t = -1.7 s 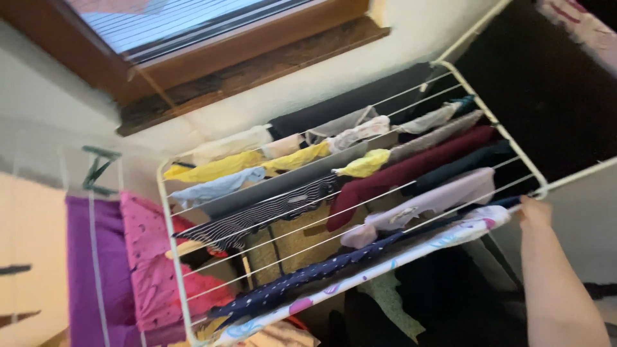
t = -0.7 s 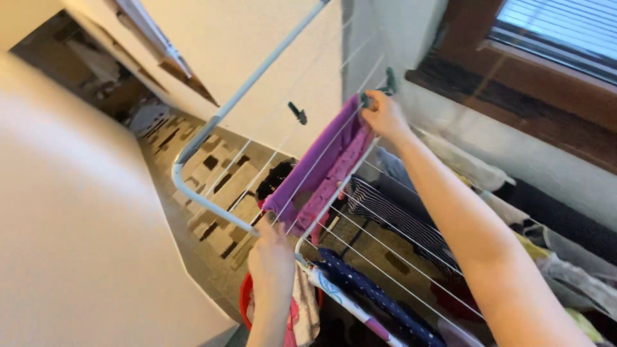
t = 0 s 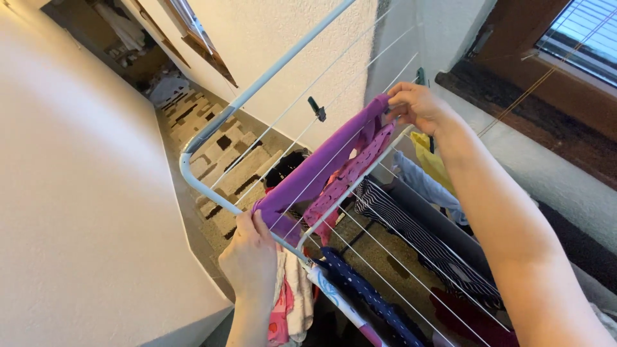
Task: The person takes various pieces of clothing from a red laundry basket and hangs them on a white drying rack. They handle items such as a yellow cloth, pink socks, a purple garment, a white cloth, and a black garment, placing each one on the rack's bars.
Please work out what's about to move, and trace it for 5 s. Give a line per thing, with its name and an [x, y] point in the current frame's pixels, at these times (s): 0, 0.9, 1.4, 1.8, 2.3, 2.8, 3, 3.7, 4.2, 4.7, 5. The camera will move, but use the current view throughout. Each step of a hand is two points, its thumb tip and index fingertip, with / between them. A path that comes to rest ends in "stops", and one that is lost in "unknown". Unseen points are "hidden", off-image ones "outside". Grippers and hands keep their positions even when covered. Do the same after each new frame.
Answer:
purple garment: [320, 166] [335, 153] [335, 155] [334, 154] [334, 157] [333, 153] [335, 157] [307, 194] stops
dark green clothespin: hidden hidden [402, 98] [413, 88] stops
dark green clothespin: [391, 105] [391, 105] [391, 105] [391, 105] [391, 115] [409, 93] stops
left hand: [258, 214]/[254, 221] [271, 201]/[275, 191] [274, 202]/[276, 196] [272, 201]/[276, 198] [269, 201]/[275, 199] [262, 204]/[267, 202] [266, 210]/[270, 201] outside outside [199, 324]/[201, 318] [223, 314]/[224, 309]
right hand: [388, 104]/[390, 100] [392, 85]/[389, 82] [409, 96]/[406, 100] [426, 92]/[429, 95] [392, 109]/[392, 109] [402, 103]/[419, 93] [396, 115]/[398, 105] [271, 286]/[269, 284] [246, 310]/[246, 313] [269, 287]/[272, 287] [267, 285]/[274, 266]

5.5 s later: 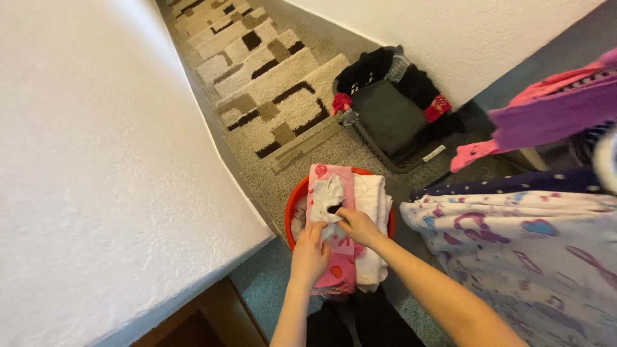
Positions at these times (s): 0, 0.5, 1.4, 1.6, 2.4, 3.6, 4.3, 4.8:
small white garment: [327, 200] [441, 273] hidden hidden hidden hidden hidden hidden
left hand: [327, 241]/[327, 225] [429, 273]/[437, 267] unknown
right hand: [339, 222]/[337, 219] [444, 290]/[451, 279] unknown

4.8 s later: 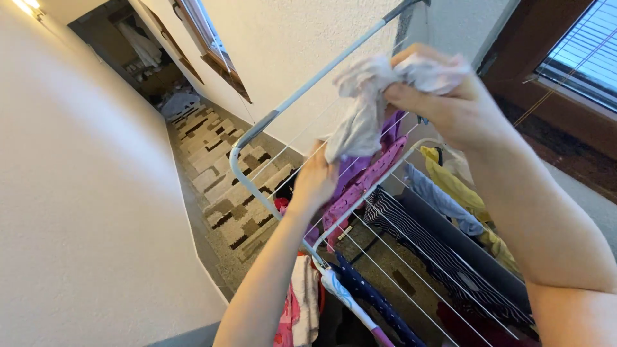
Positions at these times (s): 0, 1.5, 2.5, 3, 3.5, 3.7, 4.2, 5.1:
small white garment: [371, 96] [325, 144] [333, 149] [329, 149] [338, 143] [337, 145] [335, 146] [328, 154]
left hand: [335, 161]/[327, 147] [303, 148]/[299, 155] [323, 201]/[317, 191] [316, 195]/[308, 191] [268, 199]/[273, 208] [281, 195]/[280, 191] [267, 198]/[265, 195] [286, 267]/[283, 260]
right hand: [382, 87]/[377, 83] [335, 108]/[345, 106] [372, 113]/[375, 113] [369, 122]/[366, 117] [385, 86]/[376, 88] [384, 90]/[375, 88] [387, 86]/[380, 89] [587, 325]/[586, 313]

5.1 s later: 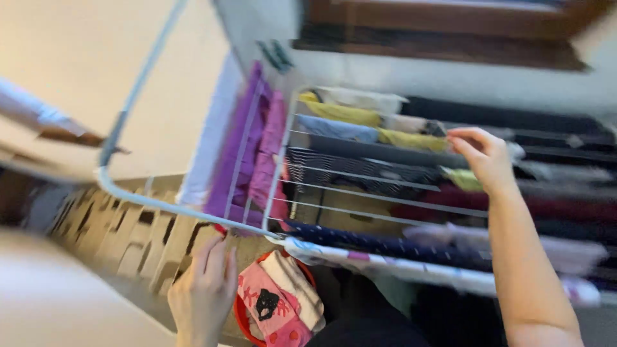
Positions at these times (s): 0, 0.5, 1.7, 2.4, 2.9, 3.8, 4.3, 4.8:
left hand: [229, 248]/[223, 245] outside outside [437, 264]/[438, 263] [413, 233]/[414, 232] [387, 232]/[387, 232] [377, 237]/[377, 236] [389, 246]/[388, 244]
right hand: [455, 143]/[450, 136] outside outside outside outside/[582, 335] [572, 322]/[560, 309] [570, 317]/[558, 307] [582, 333]/[570, 321]

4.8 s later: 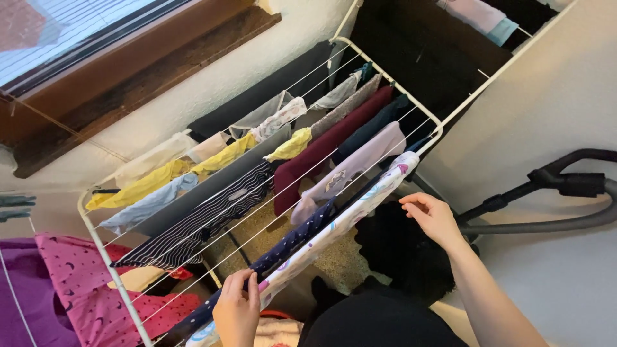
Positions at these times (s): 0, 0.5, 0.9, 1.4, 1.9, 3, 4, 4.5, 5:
left hand: [252, 276]/[254, 274] [266, 280]/[268, 277] [283, 290]/[283, 290] [324, 337]/[324, 334] outside [246, 315]/[247, 312] outside outside outside
right hand: [408, 205]/[400, 203] [423, 206]/[415, 204] [437, 208]/[428, 206] [459, 229]/[448, 227] [441, 238]/[430, 236] [380, 225]/[372, 223] outside outside outside

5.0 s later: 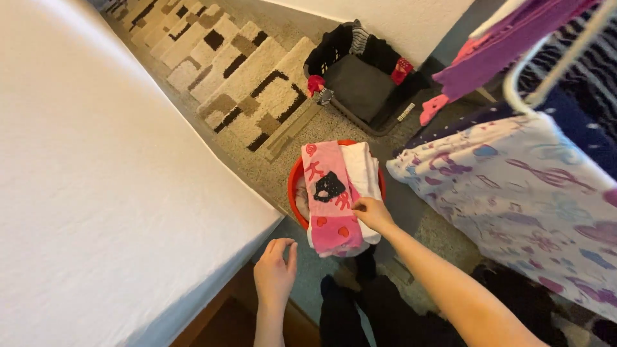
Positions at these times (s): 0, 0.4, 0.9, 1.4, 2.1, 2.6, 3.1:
black dotted sock: [328, 188] [328, 188] [328, 193] [425, 268] outside outside outside
black dotted sock with pink patch: [331, 185] [331, 185] [329, 193] [479, 301] outside outside outside
left hand: [293, 246]/[293, 245] [307, 227]/[308, 227] [321, 223]/[320, 218] [398, 245]/[400, 258] outside outside outside
right hand: [354, 210]/[351, 210] [334, 190]/[333, 177] [335, 200]/[331, 191] [467, 276]/[470, 279] outside outside outside

